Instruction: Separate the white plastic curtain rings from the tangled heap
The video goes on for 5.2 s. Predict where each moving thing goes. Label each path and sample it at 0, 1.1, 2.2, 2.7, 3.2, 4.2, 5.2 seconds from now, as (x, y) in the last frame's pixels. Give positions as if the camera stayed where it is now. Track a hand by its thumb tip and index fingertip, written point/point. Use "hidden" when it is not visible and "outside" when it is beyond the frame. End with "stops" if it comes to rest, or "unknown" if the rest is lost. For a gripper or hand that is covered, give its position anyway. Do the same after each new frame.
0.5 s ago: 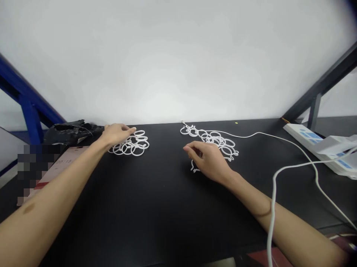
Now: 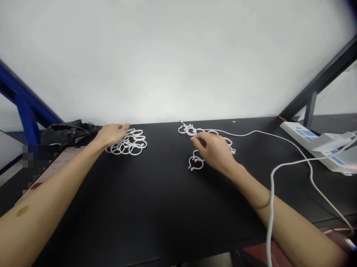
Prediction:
white plastic curtain ring: hidden (180, 159) (171, 159) (166, 152) (170, 158) (119, 135) (116, 135)
right hand: (192, 139)/(196, 147) (177, 155)/(178, 156) (177, 155)/(173, 154) (174, 163)/(173, 160) (178, 159)/(177, 161) (179, 158)/(178, 151) (192, 157)/(190, 158)

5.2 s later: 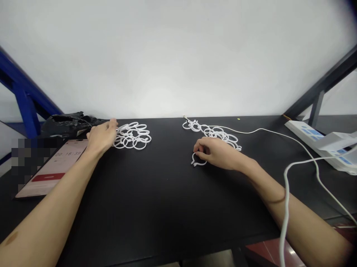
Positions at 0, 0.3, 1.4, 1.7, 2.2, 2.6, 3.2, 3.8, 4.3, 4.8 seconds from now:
white plastic curtain ring: (199, 158) (195, 157) (180, 155) (180, 154) (122, 126) (119, 129) (115, 133) (115, 131) hidden hidden
white plastic curtain ring: hidden hidden hidden hidden hidden hidden hidden hidden (182, 138) (177, 149)
left hand: (114, 120)/(118, 126) (114, 116)/(114, 122) (185, 161)/(182, 148) (184, 159)/(183, 144) (129, 124)/(123, 125) unknown
right hand: (199, 153)/(196, 154) (194, 152)/(193, 153) (187, 150)/(181, 150) (188, 148)/(182, 147) (196, 137)/(196, 129) (195, 138)/(194, 136) (195, 140)/(194, 140) (195, 140)/(194, 142) (186, 147)/(182, 147) (186, 149)/(182, 142)

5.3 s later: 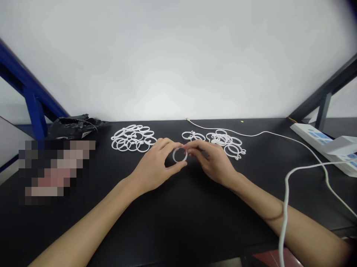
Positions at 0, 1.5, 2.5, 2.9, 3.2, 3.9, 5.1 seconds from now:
white plastic curtain ring: hidden (180, 147) (181, 149) (181, 151) (177, 150) (175, 154) (153, 142)
left hand: (183, 161)/(182, 148) (179, 157)/(174, 147) (176, 151)/(175, 154) (179, 154)/(178, 156) (179, 158)/(181, 158) (181, 161)/(182, 147) (159, 142)/(157, 134)

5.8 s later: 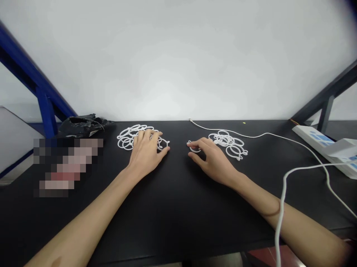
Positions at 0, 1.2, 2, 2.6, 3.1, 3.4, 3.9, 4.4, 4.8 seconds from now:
white plastic curtain ring: hidden hidden (202, 146) (185, 160) (182, 154) (168, 139) (165, 138) stops
white plastic curtain ring: (195, 147) (195, 147) (195, 147) (195, 147) (195, 147) (195, 147) (197, 145) (191, 143) (184, 153)
left hand: (167, 145)/(162, 134) (112, 143)/(98, 128) (174, 148)/(174, 140) (190, 165)/(187, 154) (186, 156)/(184, 146) (172, 140)/(166, 132) (163, 139)/(163, 131) (178, 146)/(179, 141) (181, 146)/(183, 147)
right hand: (191, 154)/(188, 147) (195, 151)/(192, 144) (199, 146)/(199, 144) (192, 156)/(187, 151) (192, 151)/(189, 148) (195, 147)/(193, 139) (198, 148)/(196, 141) (197, 149)/(195, 148) (192, 153)/(189, 142)

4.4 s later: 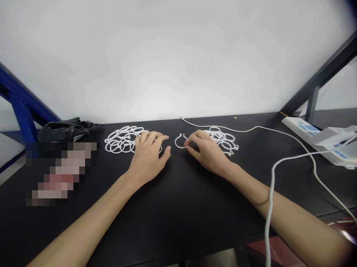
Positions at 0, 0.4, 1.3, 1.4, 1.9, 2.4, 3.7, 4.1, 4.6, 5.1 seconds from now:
white plastic curtain ring: (181, 141) (172, 152) (177, 155) (178, 155) (152, 136) hidden hidden hidden hidden hidden
white plastic curtain ring: hidden hidden hidden hidden hidden hidden (181, 147) (178, 152) (178, 154) (180, 159)
left hand: (168, 146)/(169, 140) (169, 146)/(172, 146) (184, 162)/(182, 149) (184, 162)/(182, 149) (162, 140)/(159, 131) (162, 141)/(161, 132) (183, 159)/(178, 141) (182, 158)/(180, 144) (182, 160)/(181, 147) (186, 166)/(180, 158)
right hand: (188, 147)/(186, 146) (181, 152)/(177, 140) (180, 150)/(183, 155) (180, 150)/(183, 155) (180, 151)/(179, 144) (183, 149)/(181, 144) (186, 145)/(187, 145) (183, 148)/(183, 145) (183, 148)/(183, 151) (183, 148)/(185, 154)

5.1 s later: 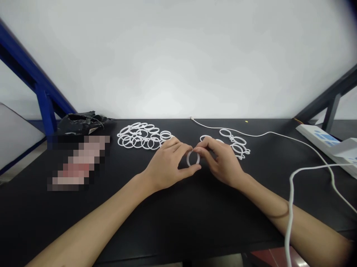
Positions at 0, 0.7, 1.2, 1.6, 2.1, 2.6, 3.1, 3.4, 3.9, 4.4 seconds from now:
white plastic curtain ring: (193, 159) (166, 131) (159, 131) hidden hidden hidden hidden hidden hidden hidden
white plastic curtain ring: hidden hidden hidden hidden (195, 138) (190, 147) (194, 156) (189, 152) (157, 125) (157, 126)
left hand: (198, 166)/(192, 157) (169, 135)/(167, 127) (163, 131)/(160, 128) (160, 132)/(162, 128) (187, 152)/(186, 139) (192, 156)/(192, 139) (197, 164)/(197, 147) (192, 158)/(192, 145) (162, 125)/(156, 121) (158, 125)/(154, 122)
right hand: (197, 148)/(199, 155) (201, 142)/(201, 138) (206, 142)/(209, 138) (212, 144)/(208, 140) (200, 146)/(197, 145) (194, 155)/(195, 152) (197, 148)/(198, 154) (195, 148)/(194, 143) (201, 144)/(201, 141) (203, 144)/(204, 142)

